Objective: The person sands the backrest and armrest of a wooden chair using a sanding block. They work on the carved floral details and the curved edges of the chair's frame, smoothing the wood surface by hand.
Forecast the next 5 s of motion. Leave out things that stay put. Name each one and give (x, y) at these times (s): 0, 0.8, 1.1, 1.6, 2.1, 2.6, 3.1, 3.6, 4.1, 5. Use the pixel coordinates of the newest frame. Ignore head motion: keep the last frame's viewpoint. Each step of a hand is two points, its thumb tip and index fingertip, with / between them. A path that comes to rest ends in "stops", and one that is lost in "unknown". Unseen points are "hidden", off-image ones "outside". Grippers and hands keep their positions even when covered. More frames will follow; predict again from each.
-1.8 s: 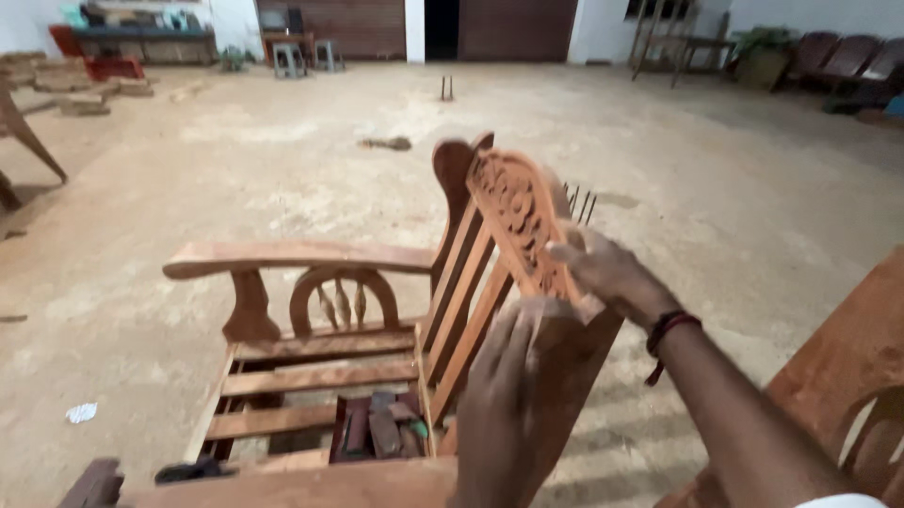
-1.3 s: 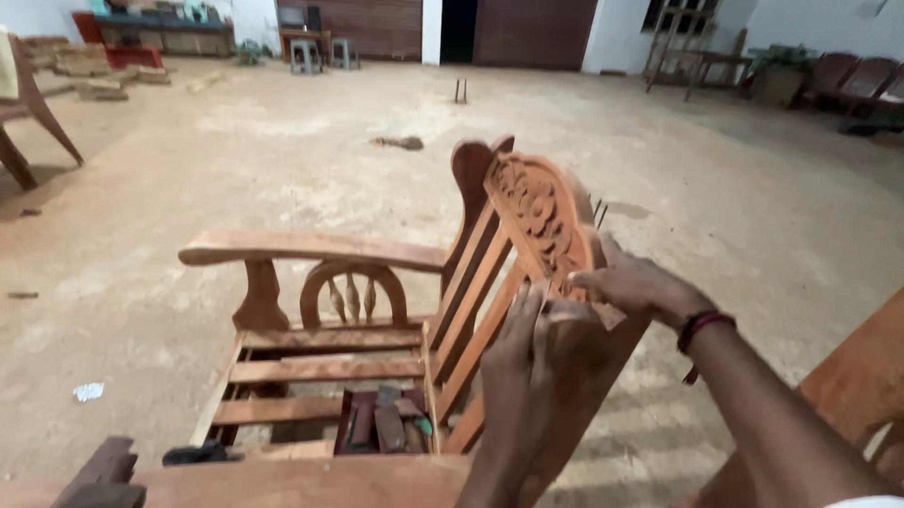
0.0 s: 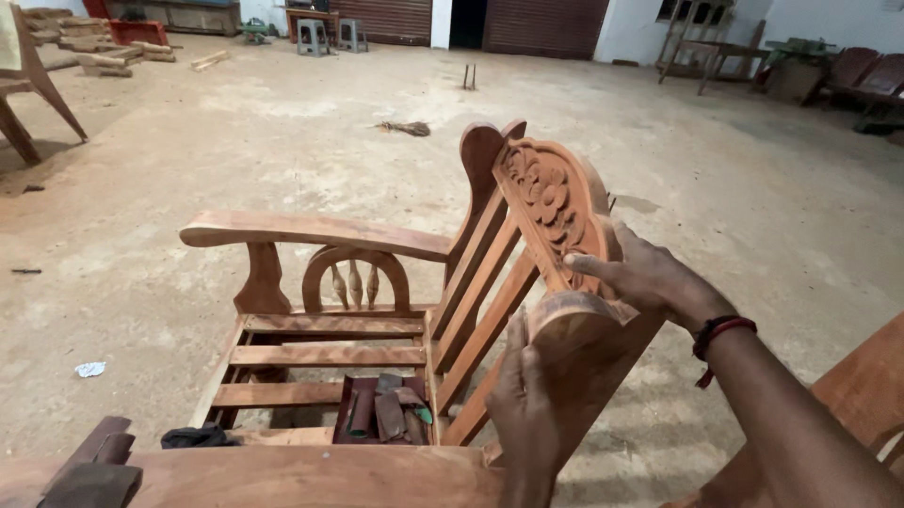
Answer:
small folded brown sandpaper piece: hidden (536, 312) (535, 326) (532, 351) (540, 335) (531, 313) (525, 314) (536, 309) (554, 327) hidden
left hand: (534, 345)/(523, 310) (538, 365)/(522, 327) (534, 359)/(520, 323) (544, 373)/(528, 330) (540, 352)/(529, 308) (538, 350)/(525, 310) (527, 348)/(523, 317) (539, 344)/(528, 304) (582, 365)/(559, 304) (598, 359)/(586, 297)
right hand: (567, 262)/(610, 226) (577, 259)/(615, 225) (566, 260)/(604, 224) (576, 257)/(615, 221) (579, 249)/(608, 230) (569, 253)/(611, 220) (577, 248)/(606, 230) (575, 242)/(606, 226) (573, 237)/(603, 223) (604, 214)/(602, 236)

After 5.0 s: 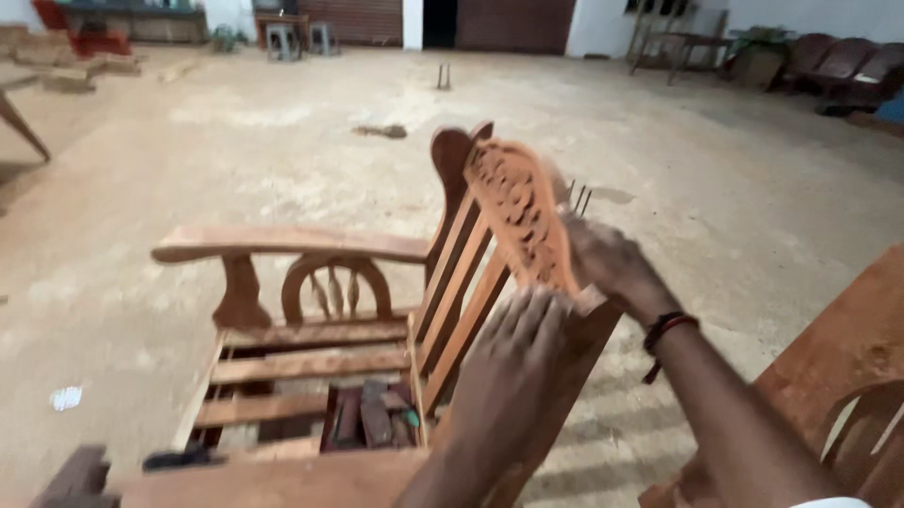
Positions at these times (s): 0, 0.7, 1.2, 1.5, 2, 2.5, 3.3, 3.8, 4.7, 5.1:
small folded brown sandpaper piece: hidden hidden (551, 290) (520, 306) (511, 271) (508, 301) (503, 351) (489, 409) (473, 420) (474, 422)
left hand: (562, 349)/(549, 292) (554, 328)/(558, 292) (528, 340)/(545, 291) (512, 351)/(521, 300) (512, 320)/(504, 291) (498, 348)/(493, 311) (515, 396)/(507, 366) (502, 451)/(495, 395) (497, 458)/(475, 411) (515, 453)/(492, 431)
right hand: (561, 212)/(565, 234) (567, 202)/(576, 257) (571, 200)/(583, 263) (563, 210)/(580, 266) (563, 202)/(562, 238) (567, 198)/(593, 239) (561, 197)/(583, 231) (560, 205)/(586, 235) (563, 211)/(594, 254) (555, 214)/(590, 253)

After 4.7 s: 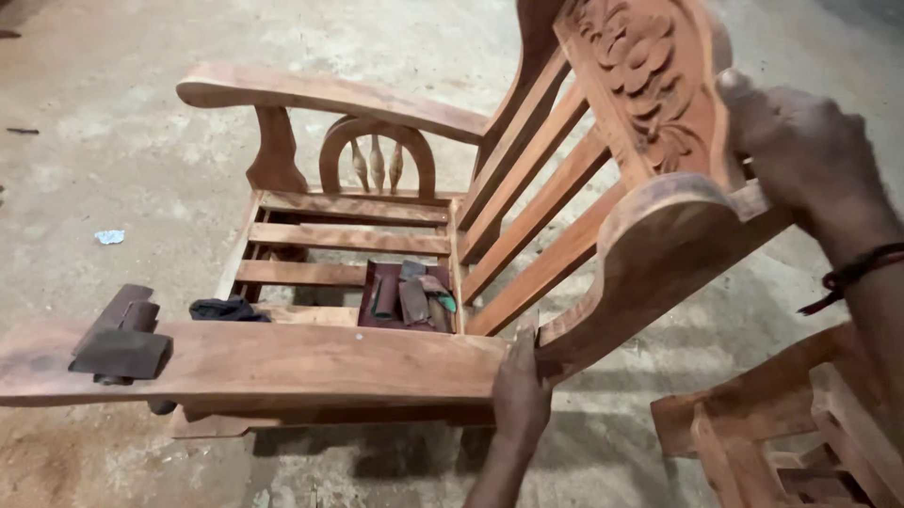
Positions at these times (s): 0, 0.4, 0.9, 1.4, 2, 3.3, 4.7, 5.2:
small folded brown sandpaper piece: (527, 325) (528, 327) (527, 338) (526, 335) (528, 339) (547, 326) (553, 350) (626, 414)
left hand: (548, 365)/(531, 316) (569, 364)/(546, 338) (525, 353)/(538, 320) (532, 355)/(529, 336) (524, 352)/(536, 324) (581, 349)/(572, 311) (549, 366)/(549, 347) (595, 409)/(601, 379)
right hand: (734, 86)/(744, 155) (722, 88)/(738, 153) (726, 92)/(742, 161) (726, 89)/(745, 156) (720, 100)/(730, 146) (724, 89)/(744, 104) (744, 99)/(763, 94) (651, 393)/(635, 388)

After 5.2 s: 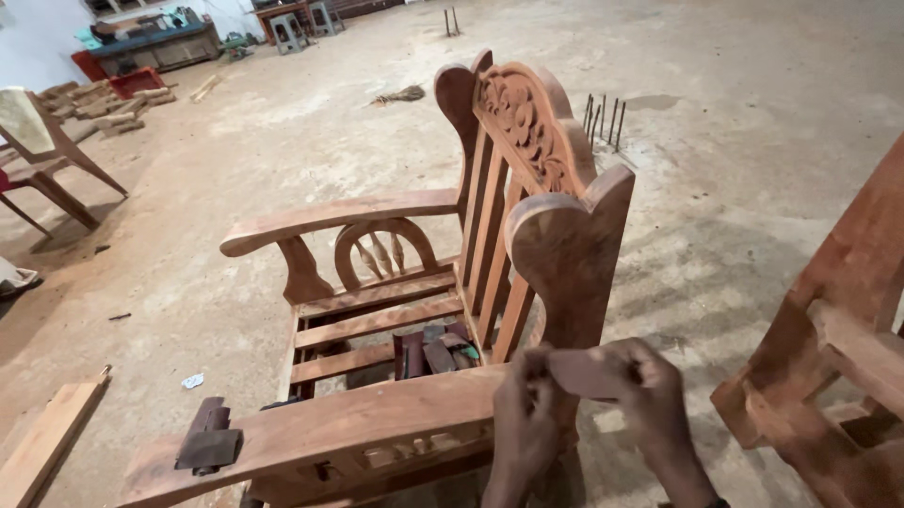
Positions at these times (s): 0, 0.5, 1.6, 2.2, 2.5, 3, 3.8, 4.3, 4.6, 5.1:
small folded brown sandpaper piece: (582, 374) (627, 369) (532, 312) (520, 266) (524, 279) (515, 253) (516, 254) (531, 290) (534, 264) (539, 306)
left hand: (548, 374)/(551, 351) (589, 362)/(540, 312) (512, 420)/(489, 353) (505, 419)/(490, 350) (505, 417)/(488, 348) (507, 415)/(490, 351) (506, 411)/(487, 350) (507, 415)/(489, 346) (503, 424)/(489, 355) (506, 419)/(489, 354)
right hand: (600, 352)/(596, 355) (629, 371)/(637, 349) (537, 312)/(534, 306) (538, 289)/(531, 281) (538, 291)/(526, 281) (528, 274)/(527, 263) (531, 261)/(529, 250) (538, 277)/(539, 276) (554, 265)/(562, 262) (558, 295)/(557, 297)

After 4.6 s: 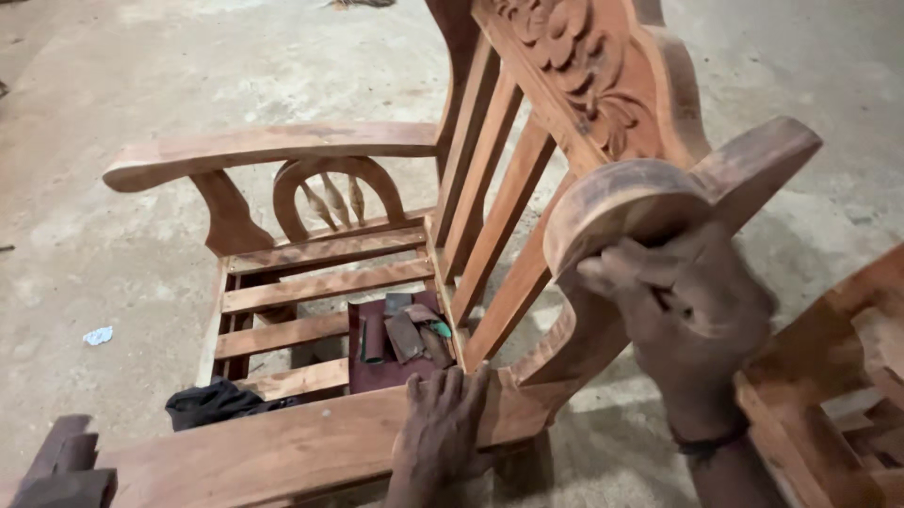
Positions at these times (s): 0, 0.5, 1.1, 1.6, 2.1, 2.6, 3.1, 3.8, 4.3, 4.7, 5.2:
small folded brown sandpaper piece: (583, 275) (578, 333) (589, 259) (607, 253) (586, 347) (592, 382) (651, 341) (658, 284) (663, 295) hidden hidden
left hand: (497, 465)/(480, 372) (501, 459)/(481, 371) (479, 445)/(473, 362) (475, 432)/(471, 366) (459, 406)/(475, 369) (474, 424)/(482, 369) (487, 476)/(474, 371) (478, 387)/(473, 353) (527, 322)/(570, 312) (557, 368)/(563, 341) (486, 389)/(496, 366)
right hand: (618, 282)/(634, 278) (608, 320)/(607, 323) (623, 280)/(629, 275) (620, 275)/(625, 272) (596, 338)/(606, 336) (609, 385)/(617, 379) (659, 366)/(655, 349) (634, 323)/(656, 300) (626, 316)/(671, 288) (615, 303)/(657, 277) (628, 327)/(665, 295)

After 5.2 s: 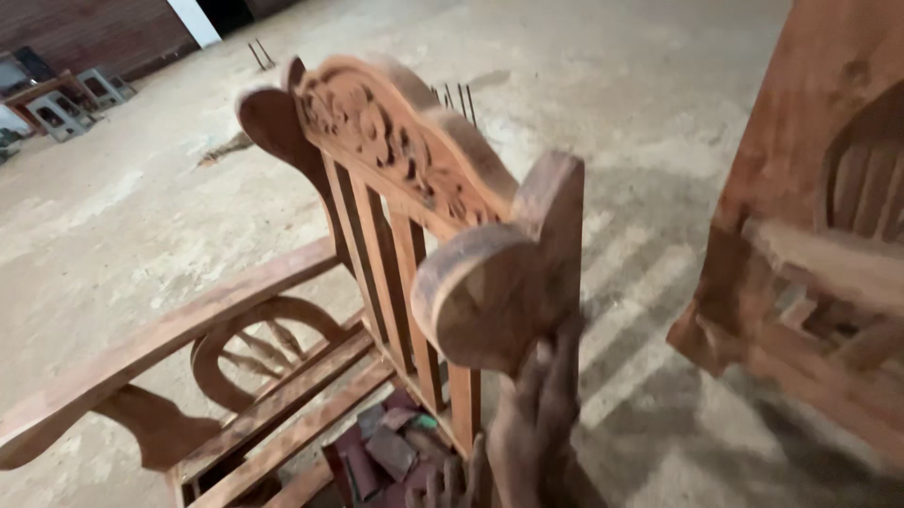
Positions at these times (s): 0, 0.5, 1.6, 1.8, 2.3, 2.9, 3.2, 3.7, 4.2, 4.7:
small folded brown sandpaper piece: hidden hidden (599, 414) (571, 354) (588, 398) (577, 405) (571, 408) (562, 413) (536, 380) (557, 425)
left hand: (484, 455)/(484, 427) (477, 479)/(480, 444) outside/(489, 450) outside/(490, 432) outside/(484, 445) outside/(486, 435) outside/(483, 431) outside/(489, 446) outside/(481, 437) outside/(485, 453)
right hand: (547, 351)/(568, 306) (568, 343)/(604, 306) (587, 403)/(603, 387) (558, 393)/(580, 352) (578, 401)/(586, 380) (531, 435)/(551, 406) (524, 446)/(547, 414) (561, 419)/(538, 415) (528, 418)/(552, 379) (554, 403)/(569, 373)

